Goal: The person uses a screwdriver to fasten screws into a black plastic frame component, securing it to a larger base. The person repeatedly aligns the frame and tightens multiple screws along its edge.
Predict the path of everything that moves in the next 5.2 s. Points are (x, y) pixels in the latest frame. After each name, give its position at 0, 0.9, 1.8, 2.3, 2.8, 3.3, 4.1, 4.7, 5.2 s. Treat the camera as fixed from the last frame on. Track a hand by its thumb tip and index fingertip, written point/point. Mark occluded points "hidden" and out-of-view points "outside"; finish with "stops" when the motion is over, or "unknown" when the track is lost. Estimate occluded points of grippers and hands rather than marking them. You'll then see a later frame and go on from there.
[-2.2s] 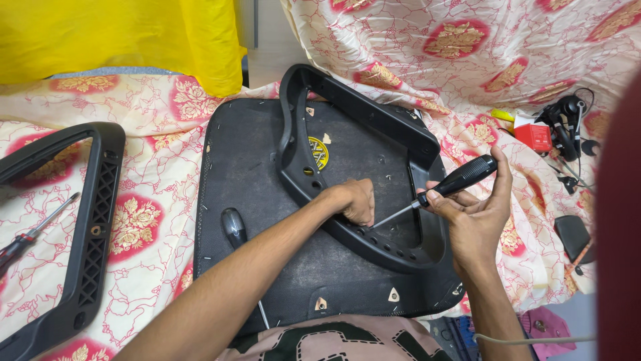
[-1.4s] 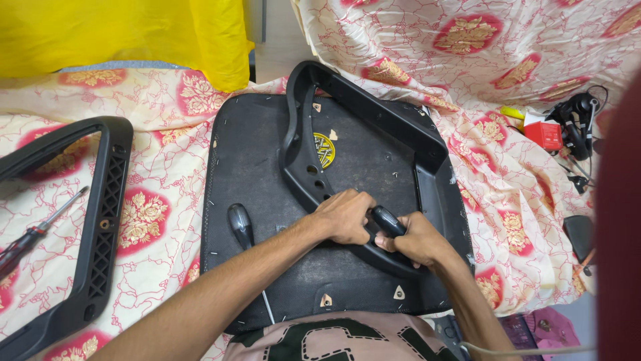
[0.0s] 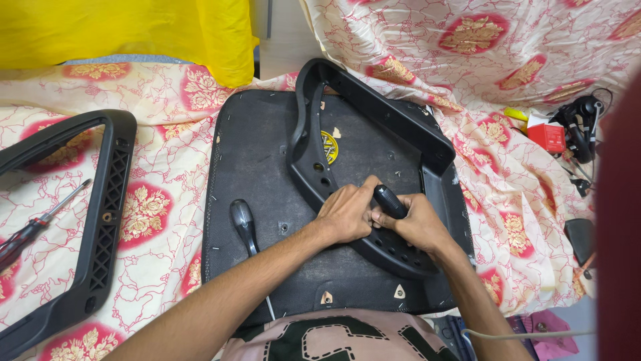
black ribbed-handle screwdriver: (388, 204) (386, 182) (396, 188) stops
small silver screw: hidden hidden (385, 183) (387, 183) (398, 185) (384, 211) (371, 220) (372, 219) hidden
left hand: (371, 219)/(373, 193) (370, 185)/(364, 170) (377, 181)/(379, 184) (382, 184)/(386, 186) (371, 193)/(375, 194) (358, 216)/(359, 218) (363, 223)/(358, 220) (358, 223)/(357, 218) (365, 224)/(358, 220)
right hand: (373, 217)/(377, 219) (380, 193)/(390, 167) (385, 190)/(387, 183) (388, 191)/(387, 182) (403, 184)/(403, 184) (388, 211)/(386, 211) (375, 224)/(375, 222) stops

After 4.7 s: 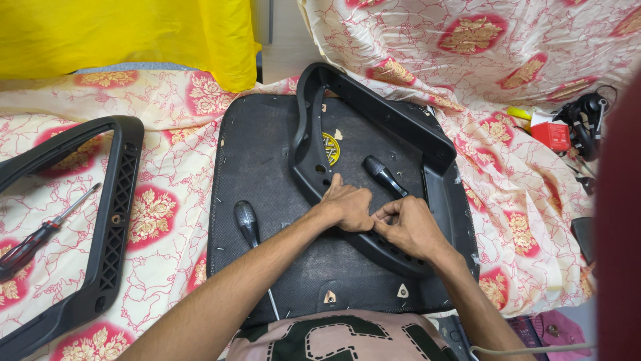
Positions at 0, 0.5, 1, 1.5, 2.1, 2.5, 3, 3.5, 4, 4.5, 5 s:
left hand: (360, 224)/(359, 219) (367, 225)/(360, 221) (376, 227)/(360, 221) (376, 228)/(361, 220) (359, 225)/(361, 218) (362, 226)/(361, 221) (360, 224)/(361, 219) (366, 227)/(360, 219) (369, 227)/(361, 216) (378, 234)/(360, 219) (371, 226)/(361, 221)

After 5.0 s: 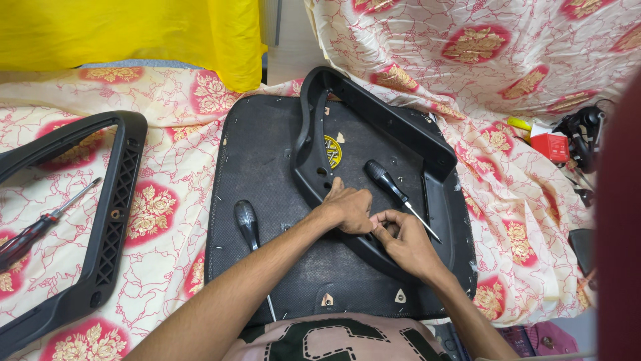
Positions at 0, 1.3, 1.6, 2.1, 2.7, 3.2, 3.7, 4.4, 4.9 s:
left hand: (372, 229)/(362, 223) (366, 228)/(361, 225) (368, 229)/(361, 223) (365, 228)/(359, 223) (365, 222)/(355, 220) (359, 213)/(362, 213) (353, 211)/(363, 209) (353, 213)/(362, 211) (363, 220)/(359, 211)

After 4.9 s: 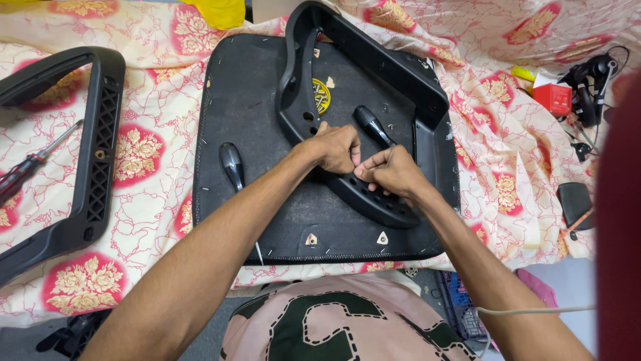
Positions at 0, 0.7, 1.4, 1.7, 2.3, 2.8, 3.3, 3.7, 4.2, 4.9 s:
black ribbed-handle screwdriver: (384, 137) (384, 137) (380, 120) (436, 98) (443, 117) (426, 118) (416, 111) (415, 110) (413, 102) (407, 102)
left hand: (356, 174)/(352, 165) (344, 167)/(342, 170) (347, 164)/(344, 164) (350, 162)/(348, 162) (349, 160)/(349, 158) (351, 159)/(350, 158) (349, 160)/(347, 159) stops
right hand: (358, 174)/(359, 173) (364, 180)/(367, 187) (368, 138)/(382, 115) (426, 102)/(441, 85) (448, 117)/(469, 101) (427, 120)/(446, 99) (410, 118)/(435, 95) (411, 120)/(434, 95) (400, 120)/(466, 66) (396, 130)/(444, 68)

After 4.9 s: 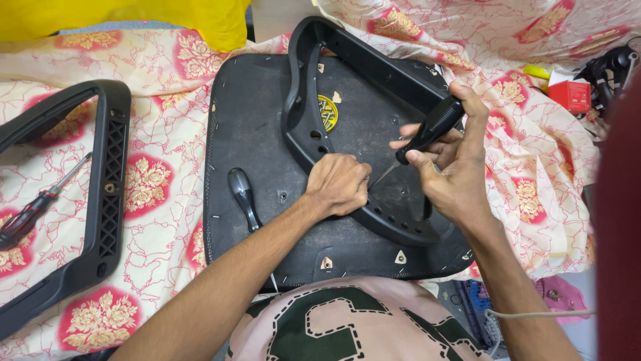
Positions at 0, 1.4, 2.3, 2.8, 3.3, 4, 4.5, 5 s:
left hand: (357, 183)/(355, 182) (357, 191)/(352, 191) (358, 194)/(348, 197) stops
right hand: (408, 153)/(453, 90) (388, 160)/(443, 92) (394, 159)/(444, 93) (393, 158)/(437, 91) (395, 157)/(441, 91) (398, 163)/(441, 99) (403, 165)/(455, 102) (395, 172)/(451, 109)

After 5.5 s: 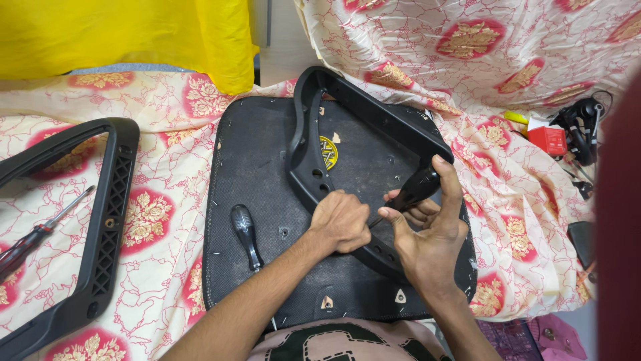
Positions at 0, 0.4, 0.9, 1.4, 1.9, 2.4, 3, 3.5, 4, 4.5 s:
black plastic armrest frame with round holes: (379, 116) (378, 115) (379, 117) (382, 116) (378, 115) (384, 118) (363, 106) (312, 92) (309, 97) (314, 181)
black ribbed-handle screwdriver: (407, 197) (415, 197) (417, 196) (411, 194) (470, 183) (476, 225) (451, 211) (412, 176) (424, 186) (421, 249)
small silver screw: hidden hidden hidden hidden hidden (367, 235) (357, 226) (327, 205) (324, 198) hidden
left hand: (355, 229)/(345, 232) (355, 227)/(345, 231) (360, 227)/(347, 234) (355, 233)/(354, 238) (357, 234)/(355, 239) (338, 169)/(344, 152) (288, 140)/(276, 149) (242, 132)/(227, 141) (239, 123)/(225, 134) (244, 111)/(228, 113)
right hand: (389, 208)/(438, 161) (399, 211)/(451, 162) (396, 214)/(452, 165) (395, 207)/(443, 157) (456, 192)/(536, 137) (447, 224)/(469, 232) (418, 219)/(444, 223) (384, 187)/(407, 186) (401, 180)/(405, 190) (412, 262)/(406, 248)

